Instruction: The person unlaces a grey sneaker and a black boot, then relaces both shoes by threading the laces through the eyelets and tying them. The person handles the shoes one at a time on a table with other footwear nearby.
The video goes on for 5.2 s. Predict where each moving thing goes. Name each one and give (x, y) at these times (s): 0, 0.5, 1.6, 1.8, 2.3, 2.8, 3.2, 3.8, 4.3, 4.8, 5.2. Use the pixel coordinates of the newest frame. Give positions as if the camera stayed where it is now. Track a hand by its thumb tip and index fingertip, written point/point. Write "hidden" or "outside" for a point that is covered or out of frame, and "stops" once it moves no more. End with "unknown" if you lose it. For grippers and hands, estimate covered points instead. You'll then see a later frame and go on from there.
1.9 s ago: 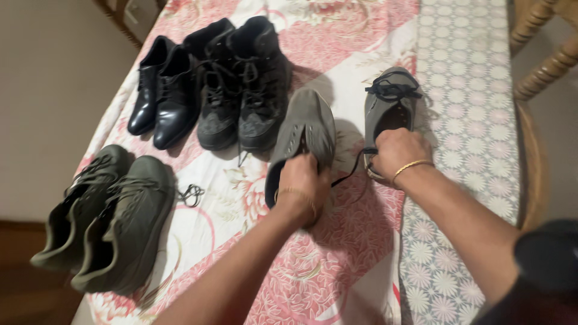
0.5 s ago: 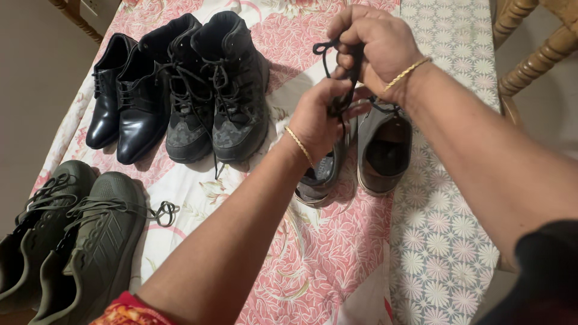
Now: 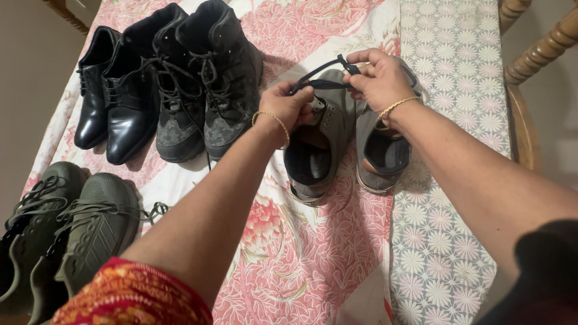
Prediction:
black sneaker lace: (325, 78) (324, 102) (325, 108) stops
black camouflage boot: (226, 79) (226, 79) (226, 79) (226, 79) (226, 79) (226, 79) (216, 91) (199, 205) (230, 302) (246, 312) outside
left hand: (311, 88)/(309, 89) (307, 104)/(305, 95) (286, 122)/(284, 110) (272, 147)/(271, 134) (248, 225)/(246, 205) (248, 245)/(246, 220) (247, 246)/(244, 218) (221, 261)/(191, 228) (224, 307)/(224, 269) (224, 317)/(222, 280) outside/(218, 298)
right hand: (349, 77)/(346, 62) (351, 116)/(346, 102) (369, 119)/(359, 109) (357, 133)/(347, 124) (268, 114)/(245, 89) (237, 58)/(197, 27) (223, 67)/(214, 53) (200, 214)/(214, 201) outside outside outside

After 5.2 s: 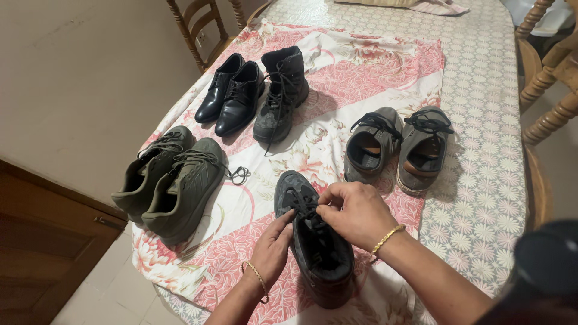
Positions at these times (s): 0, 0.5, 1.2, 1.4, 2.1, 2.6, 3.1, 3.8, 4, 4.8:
black camouflage boot: (314, 237) (313, 227) (315, 224) (317, 222) (314, 215) (314, 214) stops
left hand: (290, 227)/(293, 211) (295, 217)/(301, 212) (294, 214)/(301, 214) (300, 214)/(304, 208) (288, 174)/(295, 177) (274, 185)/(278, 189) (233, 163)/(237, 168) (124, 176)/(139, 173) (148, 176)/(162, 179) (301, 199)/(309, 210)
right hand: (320, 210)/(323, 204) (320, 213)/(323, 207) (327, 203)/(322, 209) (310, 204)/(313, 211) (311, 189)/(307, 193) (323, 200)/(316, 208) (330, 205)/(319, 204) (326, 175)/(320, 175) (325, 166)/(320, 165) (331, 159)/(330, 145)

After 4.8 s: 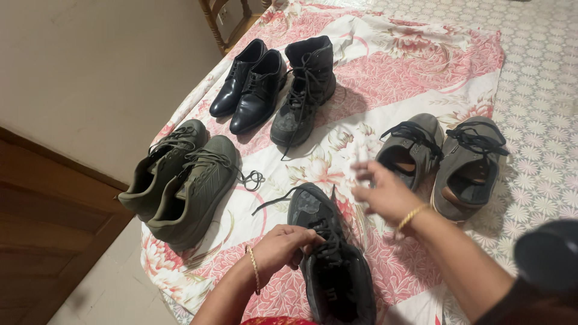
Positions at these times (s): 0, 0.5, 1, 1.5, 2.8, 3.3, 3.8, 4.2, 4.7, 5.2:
black camouflage boot: (330, 253) (331, 260) (328, 262) (330, 262) (326, 243) (324, 242) (298, 253) (302, 251) (300, 257) (292, 246)
left hand: (312, 234)/(321, 246) (320, 229)/(319, 243) (246, 181)/(242, 218) (305, 243)/(313, 248) (269, 248)/(281, 236) (278, 232)/(298, 219) (248, 231)/(269, 223) (254, 245)/(258, 229) (286, 275)/(274, 240) (274, 265)/(266, 247)
right hand: (352, 190)/(352, 170) (325, 246)/(337, 250) (343, 200)/(360, 214) (440, 138)/(427, 154) (333, 271)/(319, 260) (347, 247)/(340, 243) (324, 267)/(317, 247) (322, 254)/(321, 247) (307, 241)/(300, 231) (305, 242)/(299, 235)

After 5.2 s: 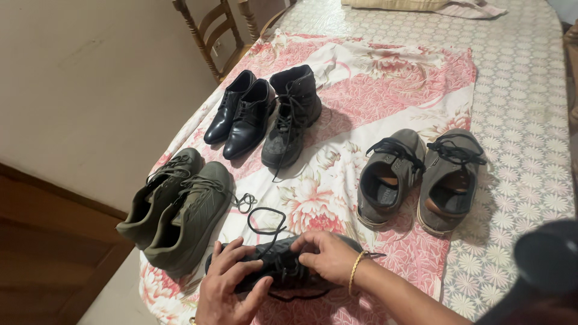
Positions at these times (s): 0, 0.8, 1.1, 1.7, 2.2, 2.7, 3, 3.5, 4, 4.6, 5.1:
black camouflage boot: (284, 262) (290, 261) (291, 261) (290, 260) (287, 257) (288, 268) (290, 271) (293, 269) (296, 262) (295, 259) (296, 270)
left hand: (267, 283)/(259, 265) (240, 262)/(249, 256) (237, 263)/(246, 259) (251, 236)/(248, 229) (254, 224)/(249, 222) (242, 264)/(249, 254) (235, 278)/(246, 269) (247, 265)/(246, 255) (248, 256)/(247, 247) (246, 244)/(246, 236) (254, 286)/(242, 266)
right hand: (299, 259)/(293, 252) (282, 251)/(282, 250) (284, 250)/(286, 251) (291, 260)/(292, 252) (286, 247)/(284, 241) (285, 264)/(281, 255) (286, 270)/(288, 261) (281, 278)/(274, 278) (275, 276)/(266, 280) (276, 302)/(273, 304) (286, 311)/(272, 317)

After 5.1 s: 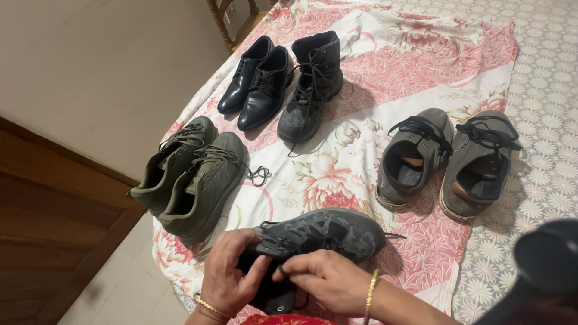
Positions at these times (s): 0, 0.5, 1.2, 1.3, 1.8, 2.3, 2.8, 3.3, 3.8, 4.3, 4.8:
black camouflage boot: (309, 246) (307, 240) (307, 238) (308, 244) (311, 233) (310, 245) (311, 248) (306, 239) (299, 228) (293, 220) (287, 246)
left hand: (266, 257)/(255, 238) (262, 224)/(253, 205) (253, 243)/(257, 230) (252, 247)/(254, 234) (260, 242)/(268, 220) (255, 261)/(266, 248) (265, 264)/(263, 246) (258, 244)/(255, 233) (254, 224)/(250, 208) (269, 262)/(273, 241) (276, 315)/(283, 295)
right hand: (296, 284)/(282, 289) outside/(295, 318) (317, 260)/(299, 243) (318, 240)/(306, 235) (285, 245)/(287, 258) (292, 277)/(287, 268) (313, 288)/(299, 278) (365, 303)/(351, 299) (367, 233)/(355, 238) (337, 123)/(328, 125) (320, 219)/(309, 224)

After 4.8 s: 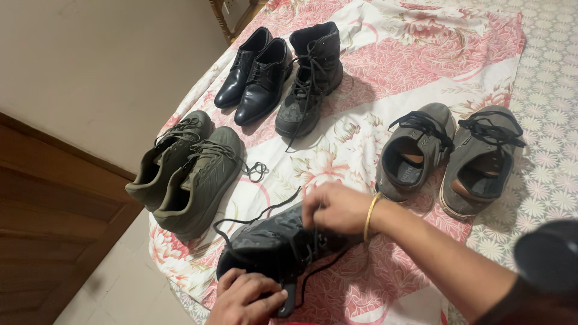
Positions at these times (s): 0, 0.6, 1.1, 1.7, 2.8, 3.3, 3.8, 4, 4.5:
black camouflage boot: (284, 246) (283, 248) (287, 239) (295, 228) (322, 230) stops
left hand: (273, 316)/(281, 296) (271, 307)/(281, 295) (270, 289)/(276, 279) (271, 261)/(280, 254) (269, 218)/(276, 216) (282, 219)/(276, 195) (279, 216)/(274, 185) (278, 215)/(274, 185) (280, 211)/(273, 183)
right hand: (319, 217)/(307, 222) (287, 234)/(285, 230) (299, 200)/(301, 208) (294, 205)/(292, 203) (351, 192)/(349, 196) (329, 192)/(324, 187) (373, 180)/(374, 179) (357, 191)/(353, 177) (327, 194)/(327, 188)

